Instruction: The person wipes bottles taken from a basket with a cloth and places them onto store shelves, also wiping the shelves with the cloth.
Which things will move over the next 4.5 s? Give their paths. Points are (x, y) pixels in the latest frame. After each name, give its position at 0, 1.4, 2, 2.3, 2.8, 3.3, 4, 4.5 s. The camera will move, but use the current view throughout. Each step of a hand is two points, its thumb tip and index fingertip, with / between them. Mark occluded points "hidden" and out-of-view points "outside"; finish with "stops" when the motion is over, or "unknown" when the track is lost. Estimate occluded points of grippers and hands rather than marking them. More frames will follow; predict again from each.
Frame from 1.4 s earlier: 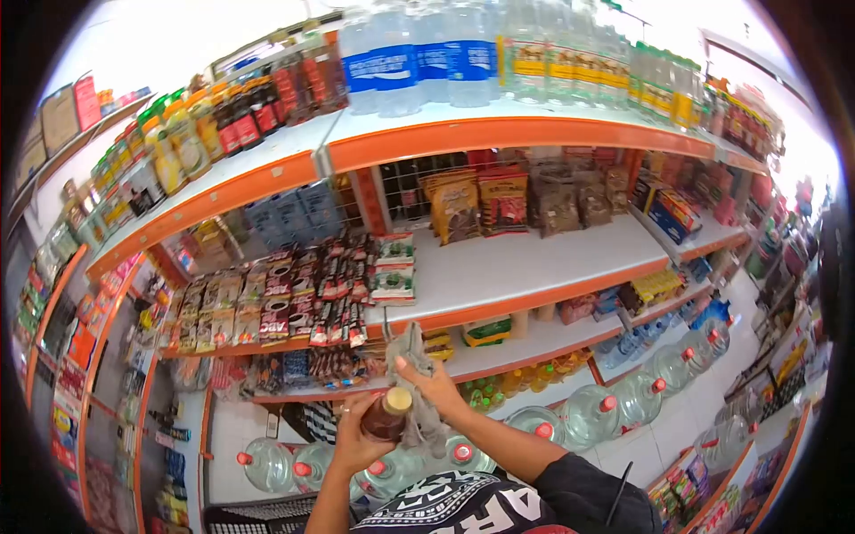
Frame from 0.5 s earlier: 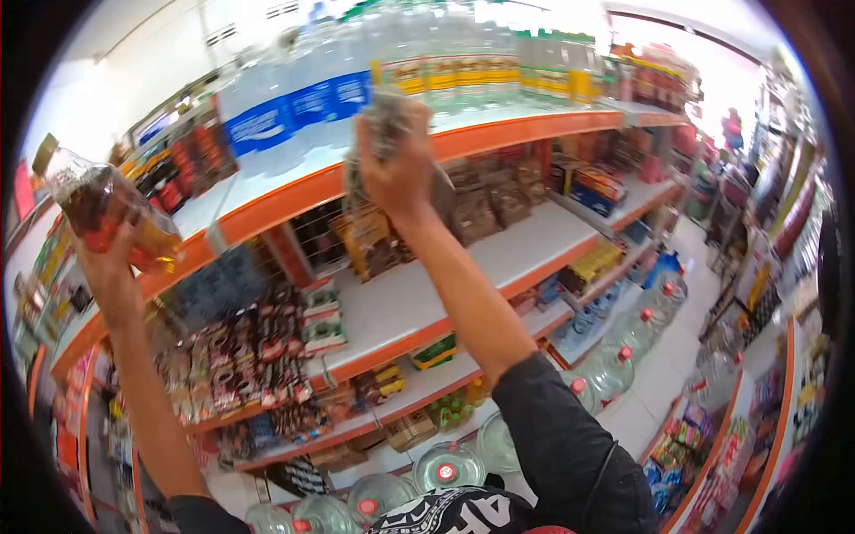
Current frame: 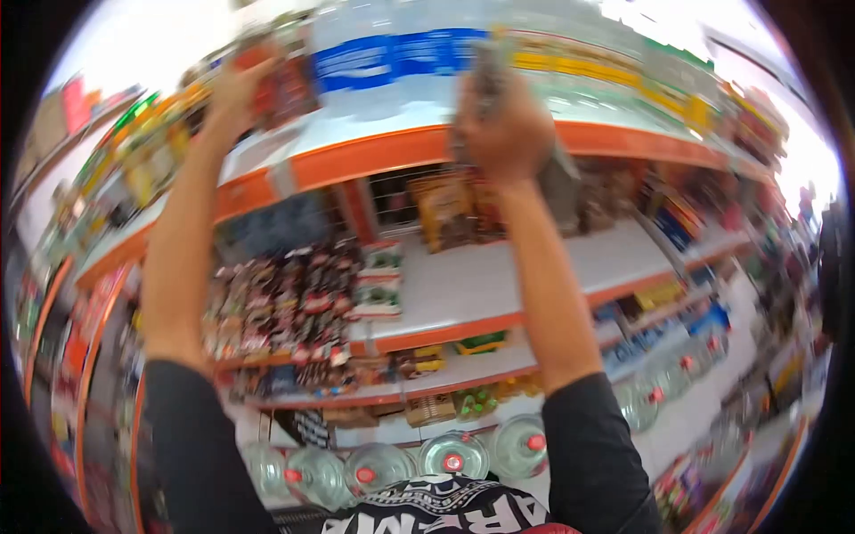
grey cleaning cloth: (501, 113) (492, 124) (492, 121) (492, 115) (489, 137) (525, 111) (523, 100) (516, 109)
Tebs tea bottle: (261, 73) (291, 78) stops
left hand: (276, 62)/(263, 56) (305, 97)/(289, 100) (303, 99)/(278, 99) (299, 100)/(278, 98) (98, 228)/(95, 204) outside outside outside
right hand: (466, 81)/(492, 71) (465, 81)/(487, 67) (462, 82)/(486, 72) (464, 84)/(488, 67) (466, 81)/(492, 63) (508, 68)/(541, 57) (493, 72)/(524, 52) (474, 77)/(510, 68)

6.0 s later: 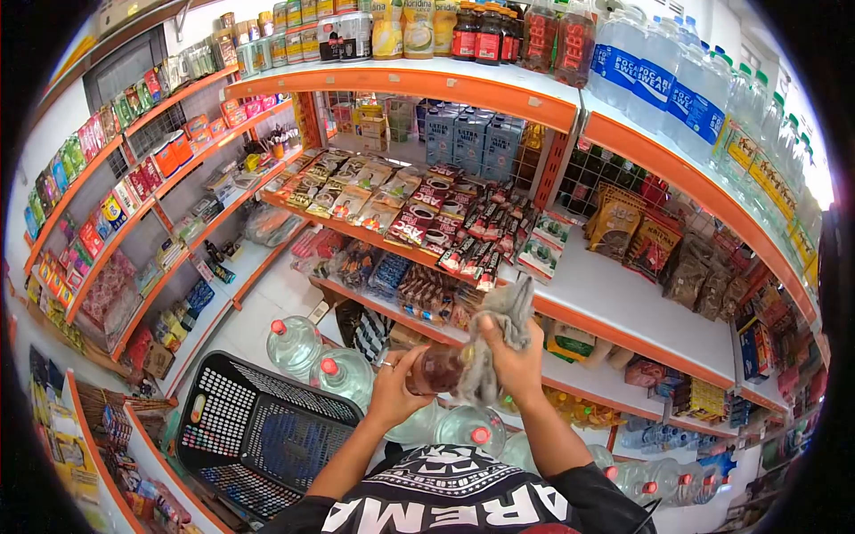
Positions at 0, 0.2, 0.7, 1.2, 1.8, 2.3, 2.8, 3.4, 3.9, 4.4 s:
grey cleaning cloth: (497, 334) (501, 340) (713, 180) (705, 179) (703, 176) (704, 175) (705, 175) (698, 184) (699, 185) hidden
Tebs tea bottle: (438, 370) (445, 366) (442, 73) (534, 27) (533, 33) (533, 34) (543, 47) stops
left hand: (429, 396)/(424, 349) (430, 388)/(428, 343) (495, 156)/(457, 88) (551, 53)/(536, 42) (542, 57)/(537, 50) (539, 58)/(536, 54) (550, 45)/(548, 40) unknown
right hand: (475, 324)/(480, 317) (483, 330)/(490, 318) (718, 154)/(730, 156) (705, 152)/(718, 150) stops

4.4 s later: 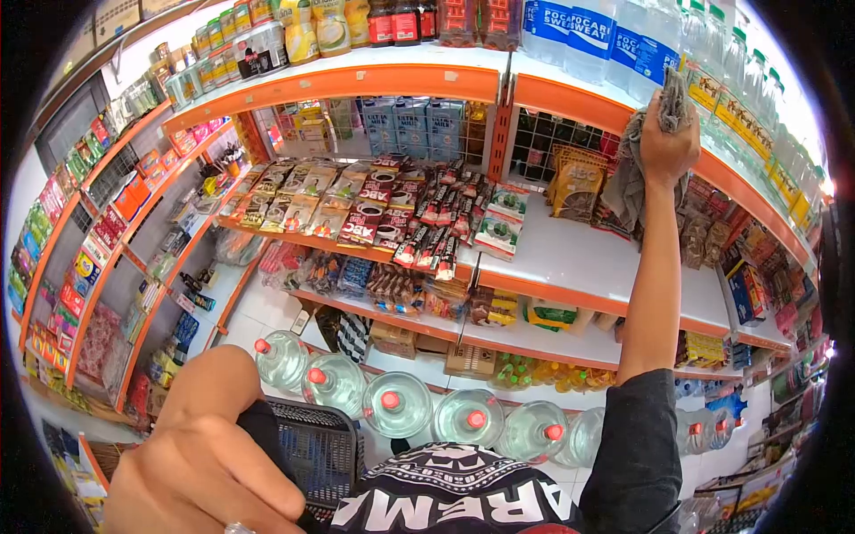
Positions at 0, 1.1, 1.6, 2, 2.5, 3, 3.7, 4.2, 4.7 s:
grey cleaning cloth: hidden (656, 135) (654, 139) (652, 138) (650, 135) (652, 133) (654, 134) (655, 136) (653, 153)
pair of small brown bottles with orange caps: (393, 23) (393, 23) (393, 23) (393, 23) (393, 23) (392, 20) (393, 23) (383, 24) (403, 96)

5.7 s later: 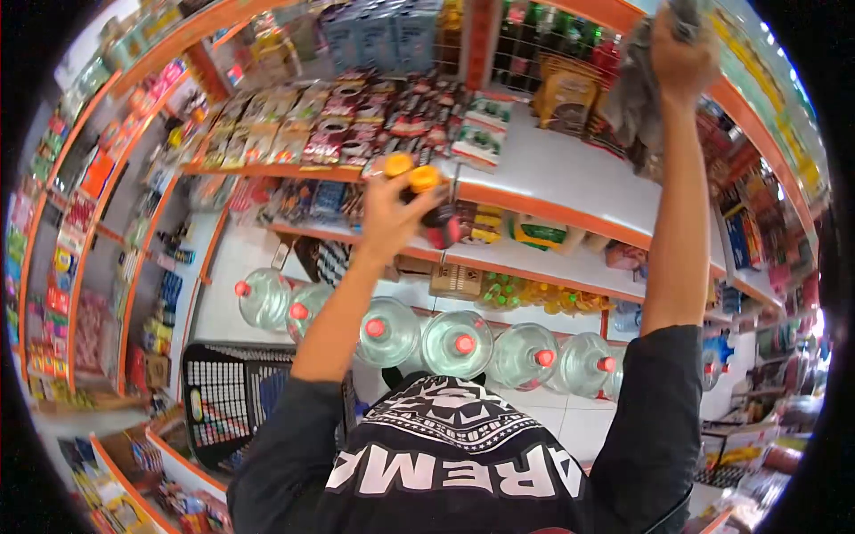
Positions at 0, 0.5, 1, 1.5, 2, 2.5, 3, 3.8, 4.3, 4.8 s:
grey cleaning cloth: (655, 73) (659, 74) (655, 70) (658, 45) stops
pair of small brown bottles with orange caps: (421, 200) (560, 149) (560, 147) (552, 144) stops
left hand: (433, 194)/(428, 179) (579, 142)/(567, 127) (580, 144)/(568, 123) (561, 136)/(566, 104) outside outside outside outside outside outside

